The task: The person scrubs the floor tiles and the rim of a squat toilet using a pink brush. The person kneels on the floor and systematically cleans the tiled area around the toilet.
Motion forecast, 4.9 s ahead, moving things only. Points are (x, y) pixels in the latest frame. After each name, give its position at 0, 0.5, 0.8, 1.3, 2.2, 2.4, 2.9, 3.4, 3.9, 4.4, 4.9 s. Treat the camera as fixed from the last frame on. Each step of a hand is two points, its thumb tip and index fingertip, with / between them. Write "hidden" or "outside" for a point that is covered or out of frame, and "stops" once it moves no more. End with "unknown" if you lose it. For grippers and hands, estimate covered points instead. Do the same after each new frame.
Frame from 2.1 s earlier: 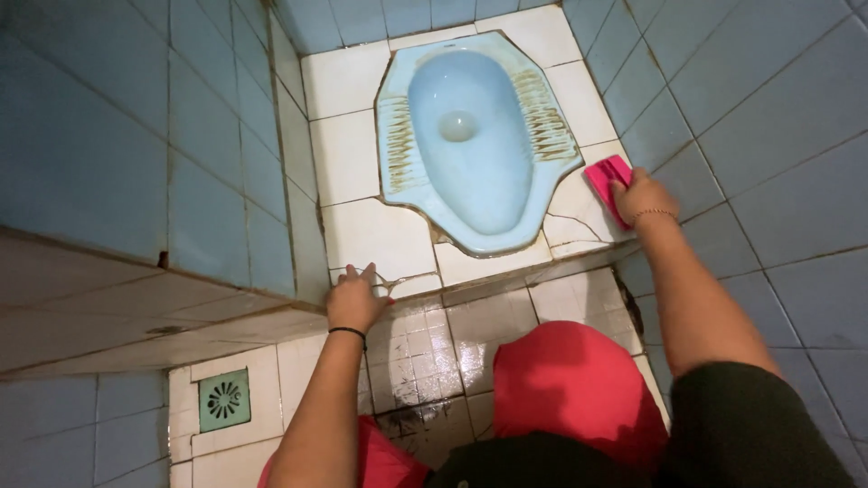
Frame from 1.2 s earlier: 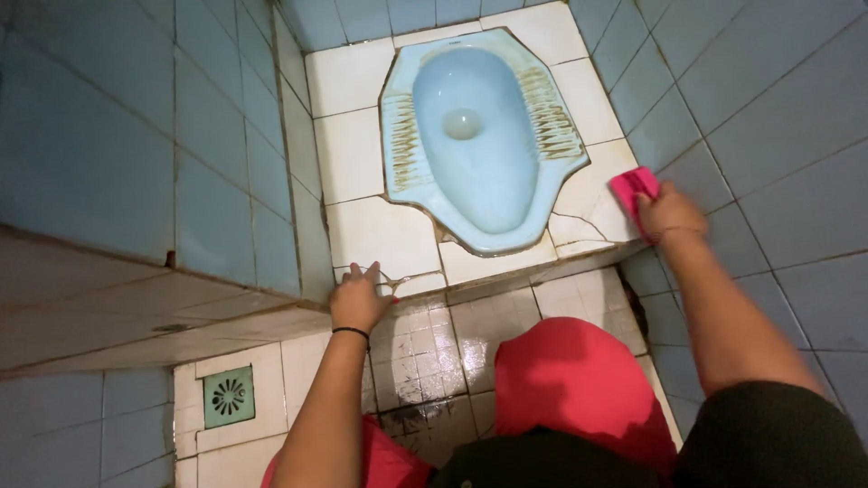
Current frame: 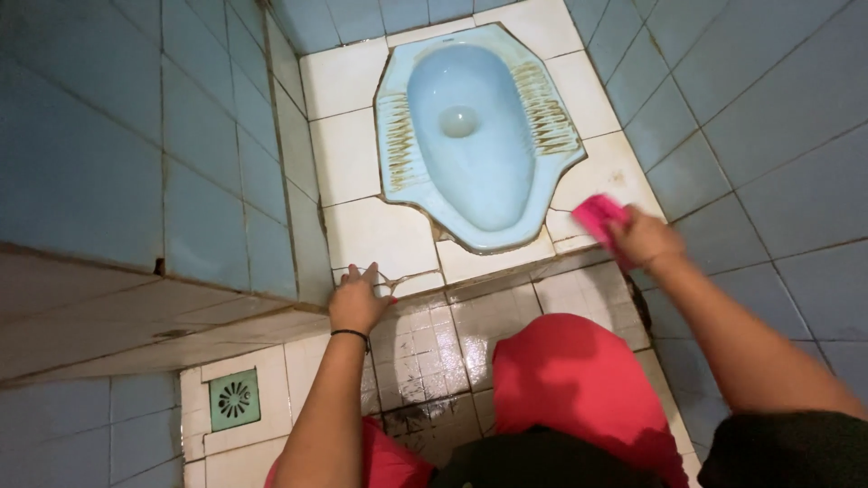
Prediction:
pink scrub brush: (604, 222) (613, 205) (572, 220) (583, 231) hidden hidden (393, 257) (391, 249) (404, 231) (336, 238) (347, 256)
left hand: (394, 299)/(376, 267) (394, 299)/(376, 267) (393, 298)/(376, 267) (396, 298)/(378, 265) (377, 261)/(372, 231) (370, 279)/(376, 269) (237, 309)/(224, 285) (280, 257)/(243, 254) (285, 259)/(250, 261) (287, 260)/(253, 260) (291, 263)/(261, 261)
right hand: (609, 221)/(623, 221) (613, 208)/(627, 208) (577, 214)/(593, 214) (592, 227)/(607, 227) (391, 284)/(409, 270) (388, 279)/(400, 264) (402, 262)/(416, 247) (393, 256)/(409, 245) (396, 237)/(405, 210) (341, 224)/(342, 248) (345, 239)/(354, 261)

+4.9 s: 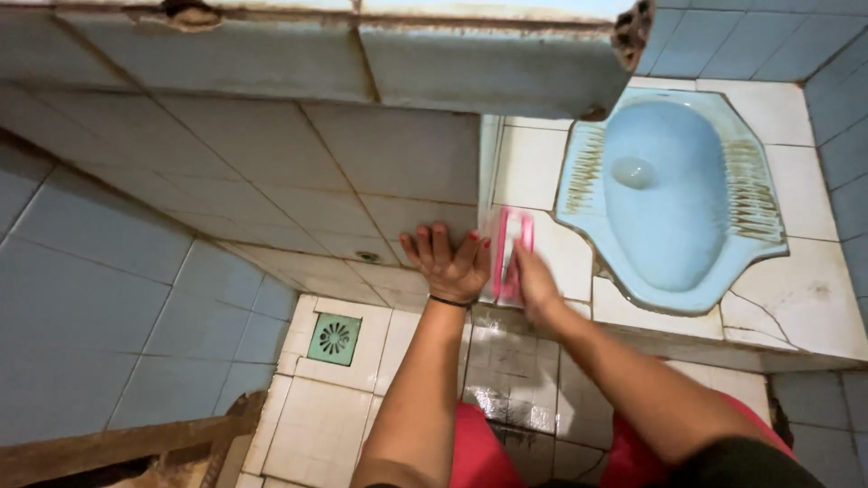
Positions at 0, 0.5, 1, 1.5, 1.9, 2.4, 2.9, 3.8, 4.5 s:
pink scrub brush: (510, 255) (573, 243) (558, 249) (513, 264) (513, 265) (538, 255) (575, 246) (571, 259) (518, 299)
right hand: (516, 239)/(513, 263) (569, 250)/(587, 249) (560, 256)/(573, 252) (518, 262)/(533, 258) (520, 263)/(533, 256) (544, 259)/(557, 255) (574, 252)/(586, 249) (569, 265)/(585, 258) (533, 304)/(543, 289)

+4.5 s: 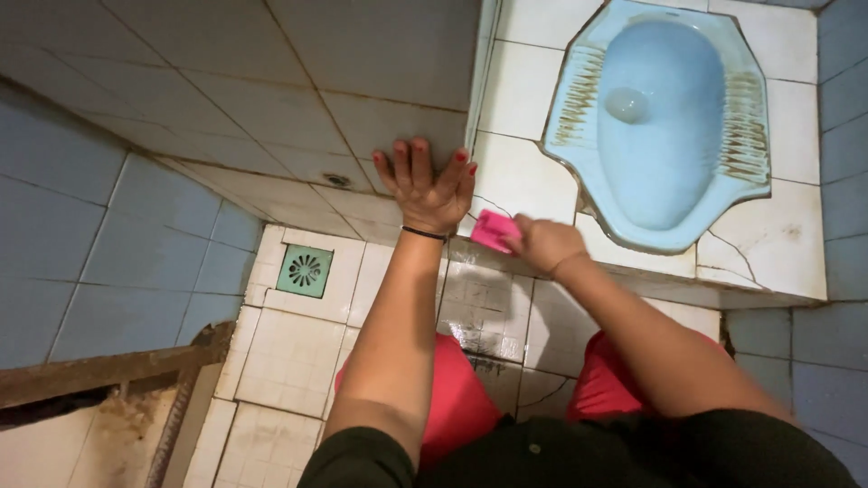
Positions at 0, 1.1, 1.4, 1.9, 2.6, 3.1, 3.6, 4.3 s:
pink scrub brush: (496, 232) (566, 177) (527, 188) (544, 175) (577, 176) (569, 208) (523, 162) (574, 201)
left hand: (470, 166)/(469, 148) (471, 164)/(468, 146) (471, 164)/(468, 146) (556, 203)/(575, 182) (582, 195)/(557, 158) (552, 210)/(548, 197) (537, 182)/(513, 168) (567, 212)/(552, 193)
right hand: (512, 237)/(523, 223) (565, 181)/(581, 181) (532, 194)/(546, 191) (546, 194)/(557, 190) (626, 179)/(625, 173) (658, 172)/(652, 167) (646, 180)/(640, 174) (645, 178)/(640, 170)

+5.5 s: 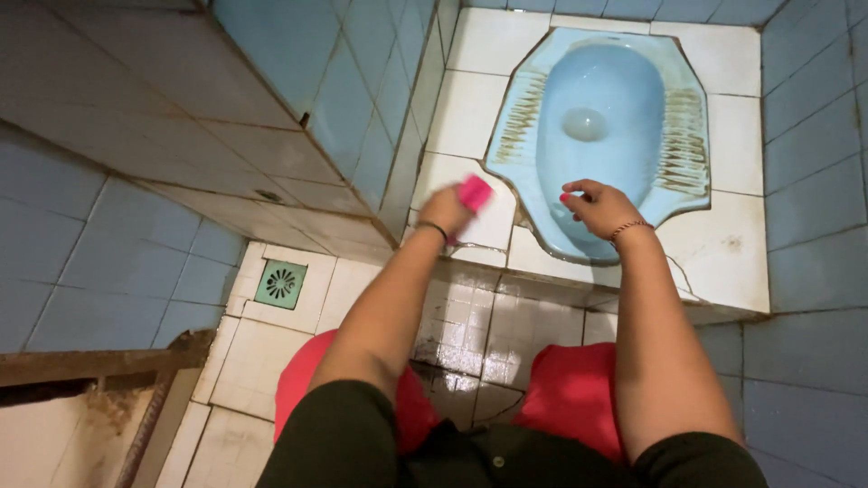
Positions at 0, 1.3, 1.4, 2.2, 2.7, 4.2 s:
pink scrub brush: (471, 197) (524, 237) (520, 228) (524, 235) (502, 211) (446, 176)
left hand: (475, 217)/(468, 195) (520, 246)/(518, 229) (511, 240)/(511, 230) (512, 240)/(515, 228) (497, 224)/(491, 202) (451, 191)/(448, 182)

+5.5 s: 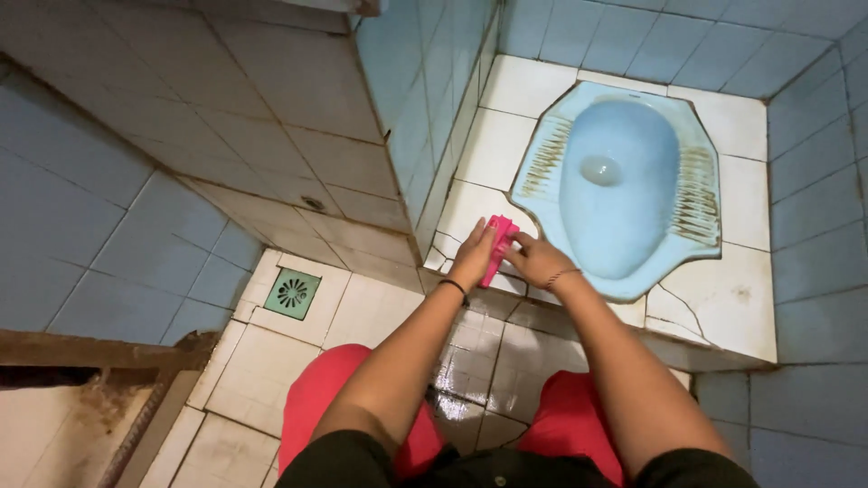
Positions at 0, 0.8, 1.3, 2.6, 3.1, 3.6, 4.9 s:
pink scrub brush: (498, 244) (464, 239) (466, 245) (461, 254) (474, 245) (518, 223) (523, 221)
left hand: (502, 225)/(487, 220) (427, 197)/(404, 183) stops
right hand: (502, 247)/(507, 239) (464, 262)/(465, 216) (476, 266)/(477, 222) (471, 280)/(466, 232) (482, 269)/(481, 222) (510, 254)/(517, 210) (515, 250)/(522, 203)

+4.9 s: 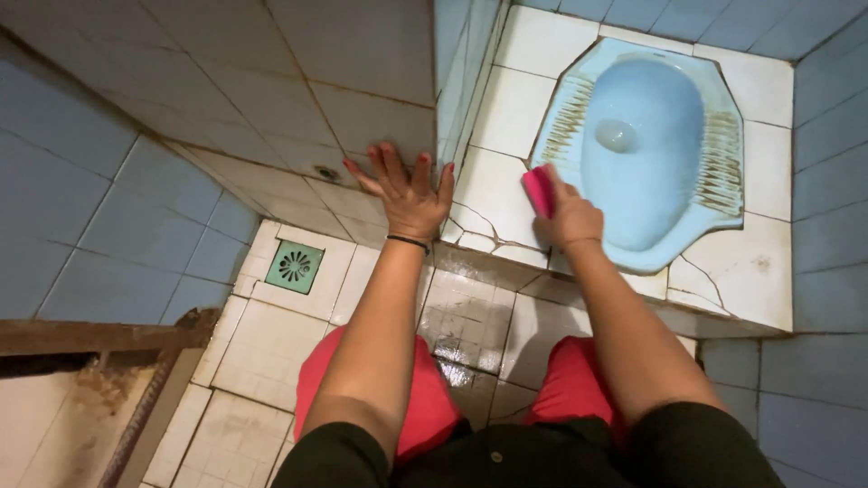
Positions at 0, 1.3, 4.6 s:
pink scrub brush: (540, 192) (527, 207) (541, 197)
right hand: (531, 223)/(539, 173) (522, 239)/(532, 190) (534, 231)/(540, 173)

